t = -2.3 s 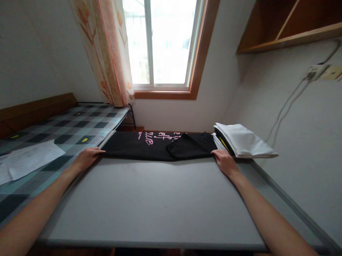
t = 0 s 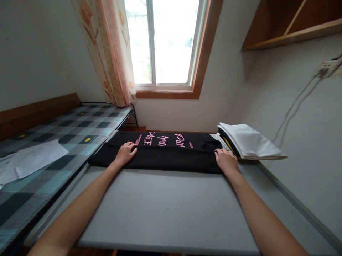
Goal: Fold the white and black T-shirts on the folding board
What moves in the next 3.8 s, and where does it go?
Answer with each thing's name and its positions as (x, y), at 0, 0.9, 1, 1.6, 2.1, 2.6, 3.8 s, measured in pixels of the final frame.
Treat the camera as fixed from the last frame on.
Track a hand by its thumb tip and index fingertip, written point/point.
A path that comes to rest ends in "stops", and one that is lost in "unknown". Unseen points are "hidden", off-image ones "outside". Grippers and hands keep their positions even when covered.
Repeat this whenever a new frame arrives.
black T-shirt with pink lettering: (163, 151) (163, 151) (163, 150) (163, 151) (163, 159) (163, 159) (163, 170)
left hand: (137, 149)/(138, 146) (138, 150)/(137, 144) (138, 150)/(137, 144) (130, 152)/(128, 144) (125, 164)/(124, 154) (146, 145)/(144, 140) unknown
right hand: (216, 152)/(215, 152) (202, 156)/(203, 149) (202, 156)/(203, 149) (203, 158)/(204, 151) (211, 173)/(211, 163) (195, 151)/(195, 146) (197, 159)/(199, 150)

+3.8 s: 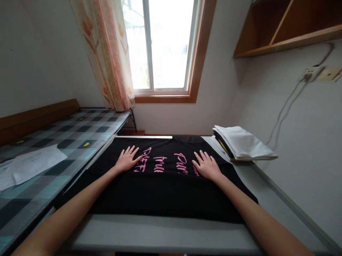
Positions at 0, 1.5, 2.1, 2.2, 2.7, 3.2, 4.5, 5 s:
black T-shirt with pink lettering: (160, 173) (160, 182) stops
right hand: (193, 161)/(195, 152) (186, 136)/(188, 136) (190, 135)/(188, 135) (190, 135)/(188, 134) (189, 135)/(189, 137) (191, 129)/(189, 129) (194, 159)/(195, 162) (208, 150)/(204, 146)

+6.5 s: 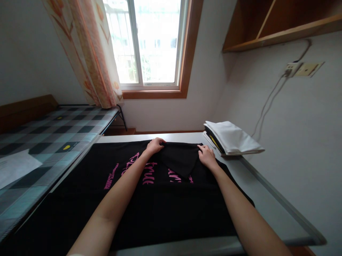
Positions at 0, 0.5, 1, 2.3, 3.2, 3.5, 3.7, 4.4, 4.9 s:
left hand: (163, 147)/(165, 143) (174, 150)/(174, 145) (167, 146)/(167, 143) (160, 144)/(162, 142) (164, 138)/(167, 138) (172, 145)/(171, 139) (166, 143)/(166, 141) (118, 144)/(123, 141) (98, 142)/(100, 141)
right hand: (199, 151)/(197, 146) (191, 149)/(192, 147) (175, 170)/(173, 169) (191, 149)/(189, 146) (175, 148)/(176, 142) (181, 147)/(184, 141) (193, 145)/(192, 143) (189, 143)/(187, 141) (183, 140)/(182, 140)

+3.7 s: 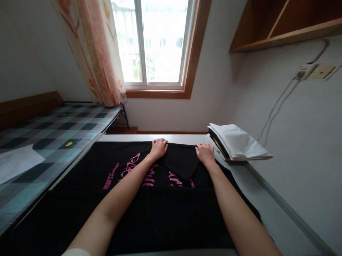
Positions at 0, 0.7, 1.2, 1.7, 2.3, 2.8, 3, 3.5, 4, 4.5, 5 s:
black T-shirt with pink lettering: (150, 186) (149, 185) (150, 181) (152, 163) (151, 168) stops
left hand: (168, 144)/(168, 142) (120, 143)/(124, 141) (99, 140)/(101, 140) (95, 137)/(99, 136) (82, 160)/(88, 158) (78, 164)/(85, 162) (78, 169)/(85, 167) (77, 171)/(83, 168) (158, 170)/(159, 165) (169, 163)/(170, 164) (165, 153)/(164, 148)
right hand: (196, 147)/(195, 145) (192, 145)/(189, 143) (185, 142)/(184, 142) (190, 137)/(189, 136) (211, 150)/(207, 149) (213, 151)/(209, 150) (214, 158)/(210, 158) (214, 160)/(211, 160) (191, 162)/(188, 159) (212, 156)/(209, 156) (190, 149)/(191, 145)

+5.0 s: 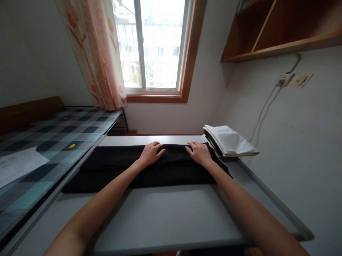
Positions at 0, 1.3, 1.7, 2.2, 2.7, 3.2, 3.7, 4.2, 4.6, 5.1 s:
black T-shirt with pink lettering: (152, 166) (157, 165) (155, 166) (155, 166) (155, 166) (156, 165) (148, 165) (150, 165) (158, 164) (159, 164)
right hand: (187, 147)/(189, 145) (170, 154)/(173, 146) (174, 154)/(176, 147) (174, 155)/(176, 147) unknown

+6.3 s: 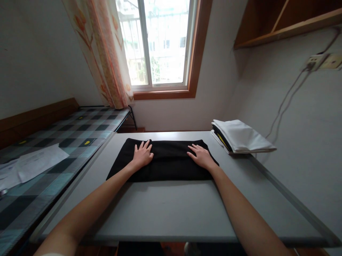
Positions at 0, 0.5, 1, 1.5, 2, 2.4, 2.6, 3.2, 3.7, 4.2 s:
left hand: (152, 153)/(153, 145) (156, 154)/(153, 145) (142, 148)/(138, 142) (152, 157)/(156, 147) (147, 156)/(152, 147) (149, 152)/(149, 145) (147, 151)/(149, 152) (165, 156)/(164, 148) (168, 166)/(172, 154) (180, 171)/(182, 158)

